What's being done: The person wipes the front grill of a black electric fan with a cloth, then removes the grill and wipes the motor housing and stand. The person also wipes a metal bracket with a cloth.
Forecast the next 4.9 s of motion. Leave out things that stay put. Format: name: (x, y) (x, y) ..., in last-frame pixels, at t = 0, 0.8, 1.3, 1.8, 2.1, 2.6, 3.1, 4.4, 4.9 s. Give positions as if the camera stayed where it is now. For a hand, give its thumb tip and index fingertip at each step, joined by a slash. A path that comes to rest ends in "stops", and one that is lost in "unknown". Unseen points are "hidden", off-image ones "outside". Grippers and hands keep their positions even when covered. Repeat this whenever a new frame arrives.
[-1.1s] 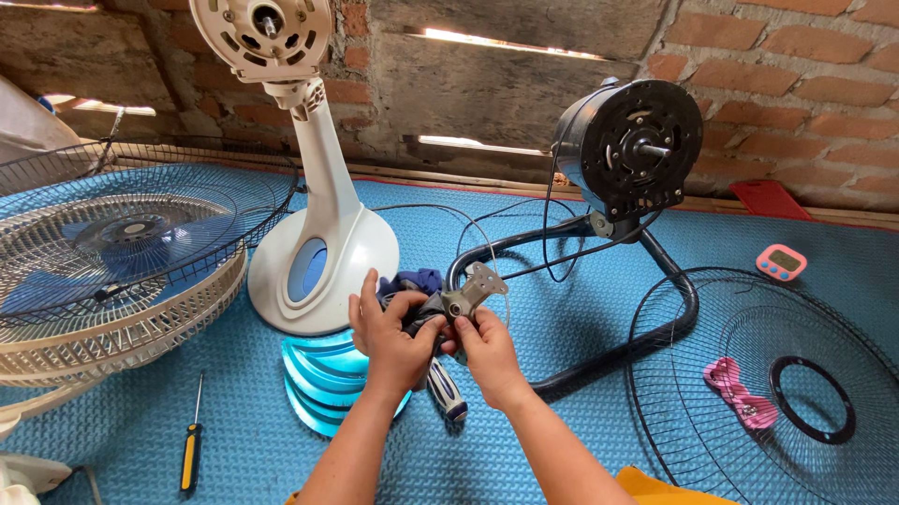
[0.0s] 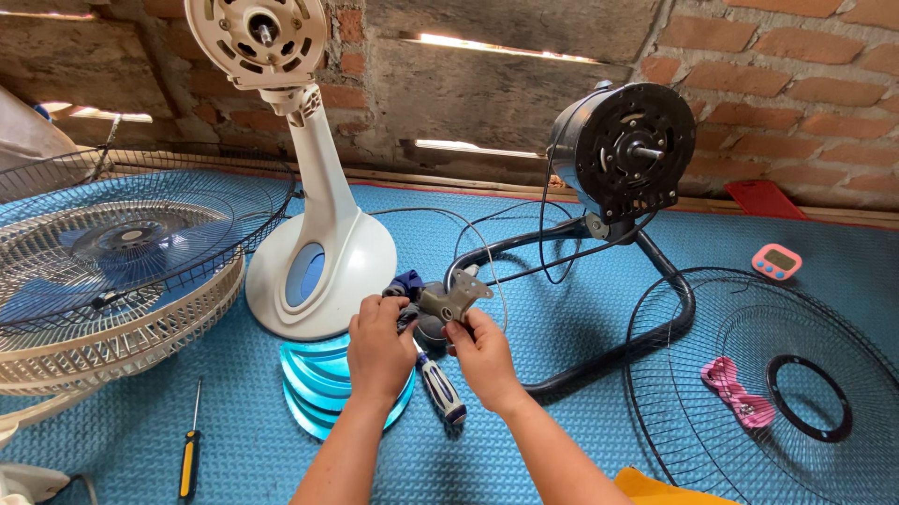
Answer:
three-armed metal bracket: (449, 307) (457, 303) (446, 305) (435, 306) (459, 301) (459, 300) (453, 313) (472, 304) (473, 307)
blue and grey cloth: (403, 296) (432, 307) (415, 305) (393, 306) (435, 317) (404, 295) (400, 302) (433, 297) (428, 303)
left hand: (414, 326)/(406, 303) (432, 334)/(434, 306) (424, 320)/(416, 302) (406, 318)/(398, 302) (445, 325)/(436, 308) (417, 309)/(405, 288) (408, 309)/(392, 293) (436, 331)/(441, 303) (433, 335)/(445, 306)
right hand: (451, 324)/(445, 323) (458, 323)/(455, 330) (452, 329)/(451, 334) (446, 334)/(448, 335) (455, 321)/(458, 330) (460, 323)/(459, 332) (456, 325)/(466, 323) (469, 315)/(465, 307) (466, 320)/(462, 319)

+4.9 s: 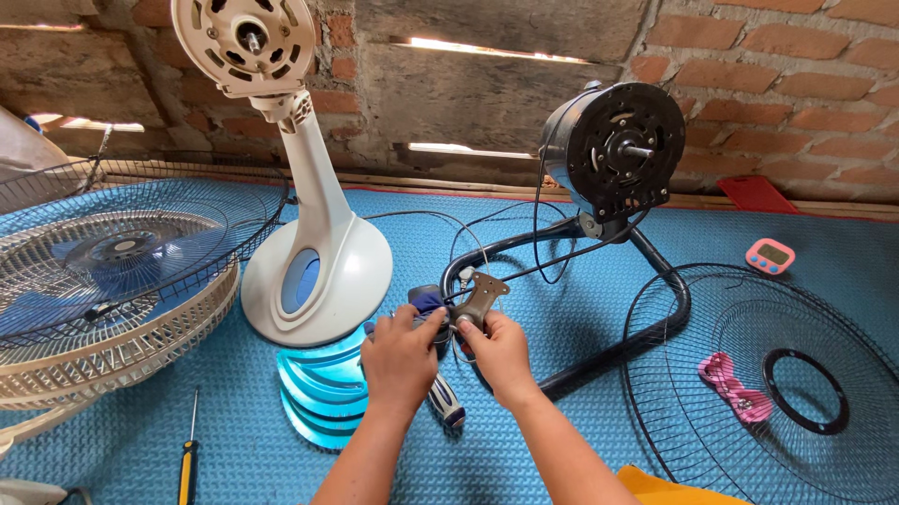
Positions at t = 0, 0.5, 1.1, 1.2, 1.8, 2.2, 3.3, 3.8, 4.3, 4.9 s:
three-armed metal bracket: (469, 310) (469, 309) (468, 306) (469, 306) (470, 305) (472, 308) (441, 303) (483, 296) (457, 315) (462, 314)
blue and grey cloth: (424, 307) (424, 303) (419, 303) (409, 309) (407, 309) (425, 317) (418, 394) (410, 358) (417, 303) (419, 311)
left hand: (429, 339)/(441, 310) (438, 336)/(447, 310) (435, 333)/(446, 308) (419, 332)/(430, 308) (414, 332)/(422, 307) (438, 341)/(450, 318) (439, 335)/(432, 328) (417, 317)/(395, 300) (432, 336)/(439, 309) (416, 336)/(427, 320)
right hand: (462, 323)/(458, 322) (462, 322)/(460, 320) (463, 320)/(459, 318) (463, 320)/(461, 319) (465, 318)/(467, 321) (466, 322)/(468, 319) (456, 324)/(462, 305) (486, 305)/(477, 299) (465, 324)/(456, 319) (474, 320)/(469, 313)

